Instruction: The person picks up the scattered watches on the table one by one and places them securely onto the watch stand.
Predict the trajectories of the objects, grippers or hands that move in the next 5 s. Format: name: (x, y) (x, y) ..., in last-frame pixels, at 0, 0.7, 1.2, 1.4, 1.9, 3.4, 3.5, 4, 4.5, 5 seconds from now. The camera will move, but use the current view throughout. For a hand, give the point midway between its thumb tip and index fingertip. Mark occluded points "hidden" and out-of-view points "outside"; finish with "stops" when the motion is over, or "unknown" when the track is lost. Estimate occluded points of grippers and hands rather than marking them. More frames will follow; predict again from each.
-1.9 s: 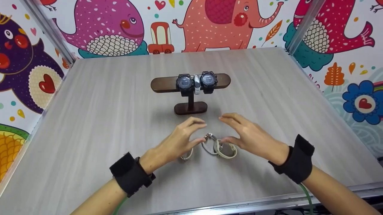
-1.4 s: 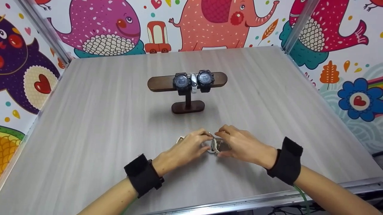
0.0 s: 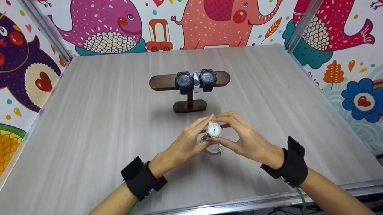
cream wristwatch with white dial: (214, 130) (213, 129) (213, 121) (221, 111) (236, 90) (224, 77) stops
left hand: (215, 132) (210, 128) (202, 122) (188, 114) (159, 98) (160, 82) (160, 82) (160, 82) (160, 83) (157, 88)
right hand: (214, 133) (213, 132) (213, 125) (220, 115) (235, 95) (222, 81) (221, 81) (220, 82) (219, 81) (223, 80)

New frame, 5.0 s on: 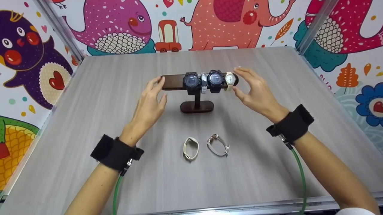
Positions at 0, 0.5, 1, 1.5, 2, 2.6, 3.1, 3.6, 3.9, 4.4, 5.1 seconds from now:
cream wristwatch with yellowish dial: (191, 149) (191, 149) (195, 145) (191, 143) (197, 129) (199, 126) (199, 127) (196, 127) (185, 118) (161, 103) (152, 86)
left hand: (165, 89) (187, 123) (195, 153) (192, 151) (198, 133) (198, 127) (201, 129) (196, 127) (186, 119) (163, 105) (155, 89)
right hand: (232, 82) (211, 115) (197, 134) (193, 148) (199, 131) (199, 130) (199, 130) (197, 129) (204, 115) (223, 91) (228, 85)

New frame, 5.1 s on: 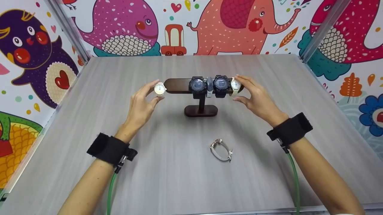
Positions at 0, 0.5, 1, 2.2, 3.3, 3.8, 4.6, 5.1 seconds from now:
cream wristwatch with yellowish dial: (160, 89) (163, 85) (168, 85) (176, 85) (182, 85) stops
left hand: (161, 92) (165, 88) (169, 88) (177, 88) (183, 88) (184, 88) (176, 91) (192, 120)
right hand: (233, 91) (233, 92) (234, 92) (235, 88) (235, 88) (235, 88) (243, 91) (228, 116)

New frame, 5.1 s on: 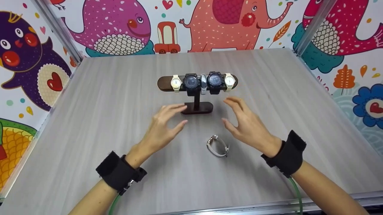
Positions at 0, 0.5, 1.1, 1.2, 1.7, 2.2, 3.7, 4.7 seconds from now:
silver wristwatch with thin strap: (217, 146) (217, 146) (215, 144) (215, 144) (214, 140) (203, 127) (154, 85) (162, 82)
left hand: (187, 117) (200, 137) (209, 147) (209, 148) (208, 142) (206, 129) (157, 88) (164, 84)
right hand: (223, 112) (213, 136) (214, 148) (214, 148) (212, 144) (206, 132) (233, 88) (233, 86)

